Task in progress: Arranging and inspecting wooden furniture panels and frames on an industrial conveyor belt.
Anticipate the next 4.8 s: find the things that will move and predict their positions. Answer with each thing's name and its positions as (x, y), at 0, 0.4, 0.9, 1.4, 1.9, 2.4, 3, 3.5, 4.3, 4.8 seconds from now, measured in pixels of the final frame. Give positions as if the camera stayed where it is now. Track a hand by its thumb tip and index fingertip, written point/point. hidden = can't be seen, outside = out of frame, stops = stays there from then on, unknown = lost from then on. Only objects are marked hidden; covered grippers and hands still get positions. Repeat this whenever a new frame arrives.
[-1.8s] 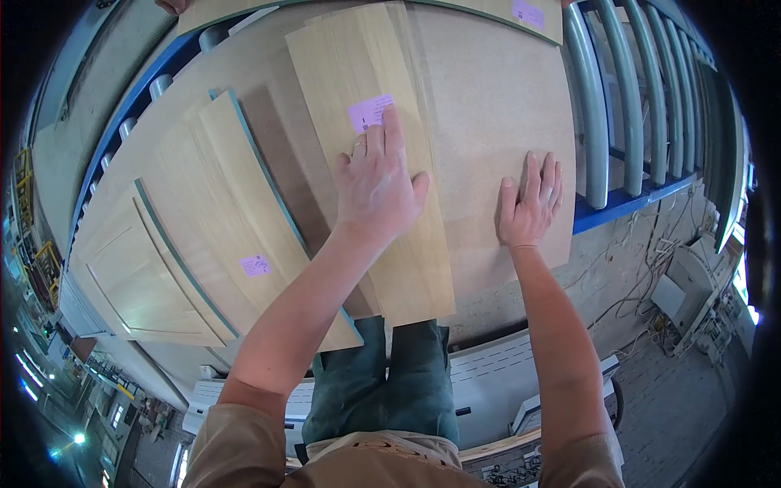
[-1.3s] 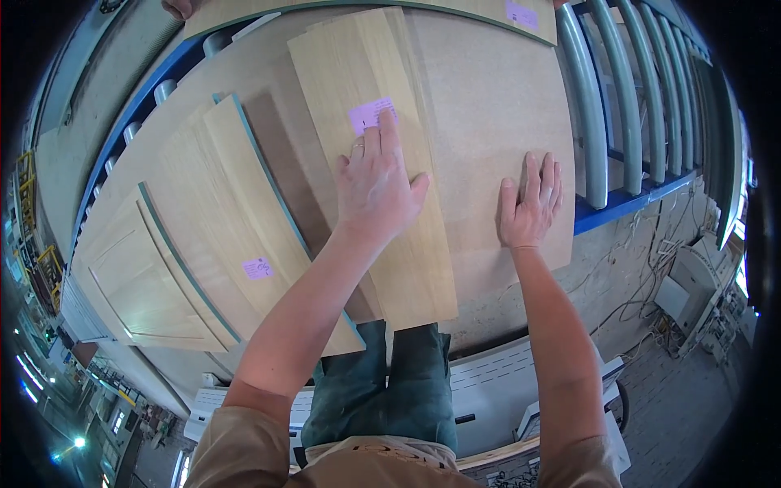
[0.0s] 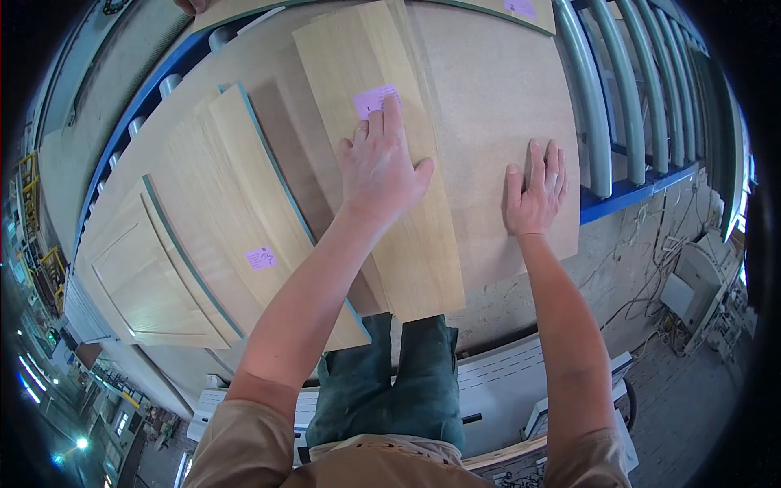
left hand: (421, 162)/(385, 98) (420, 164)/(385, 98) (421, 164)/(386, 98) (411, 169)/(389, 120) (307, 240)/(267, 212) (308, 239)/(271, 211) stops

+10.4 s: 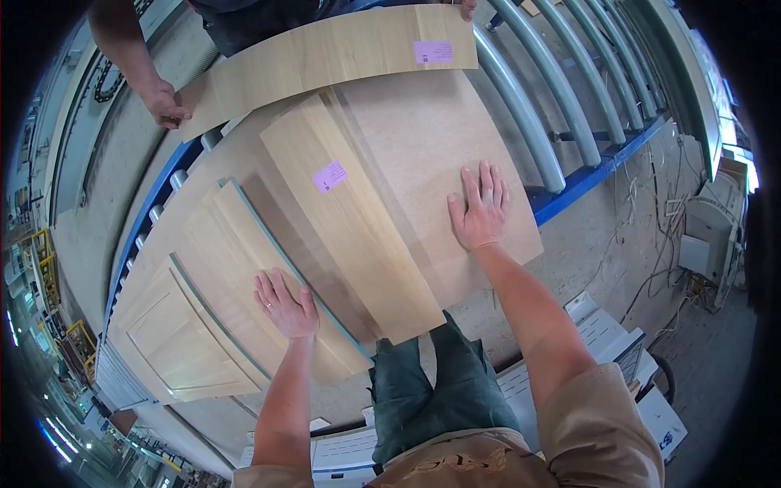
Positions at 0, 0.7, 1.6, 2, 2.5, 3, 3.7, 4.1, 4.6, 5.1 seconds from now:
left hand: (303, 287)/(273, 271) (304, 286)/(273, 270) (304, 287)/(272, 271) (305, 286)/(273, 270) (304, 286)/(273, 270) (305, 286)/(274, 270) (310, 286)/(278, 268) (310, 286)/(278, 268) (168, 169)/(165, 162) (166, 156)/(163, 153)

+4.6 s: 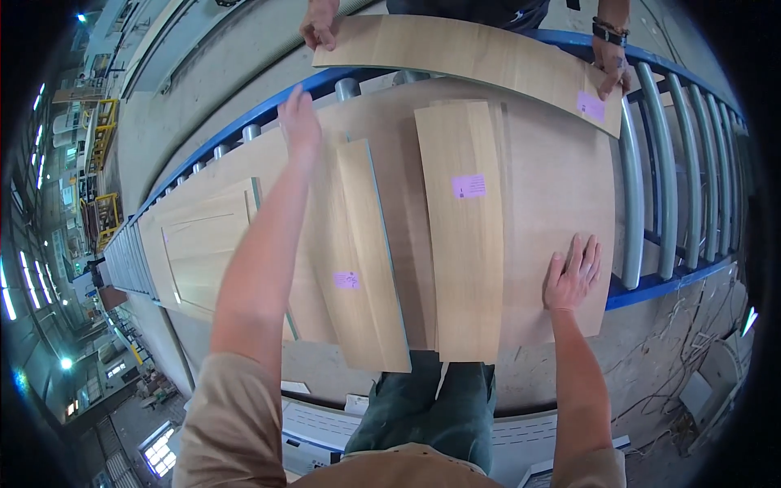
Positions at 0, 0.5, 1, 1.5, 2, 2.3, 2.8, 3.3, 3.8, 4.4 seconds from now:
left hand: (299, 94)/(296, 85) (296, 79)/(292, 76) (359, 248)/(331, 233) (367, 247)/(339, 231) (364, 248)/(337, 231) (347, 246)/(314, 246) (356, 243)/(322, 246) (352, 244)/(320, 248) stops

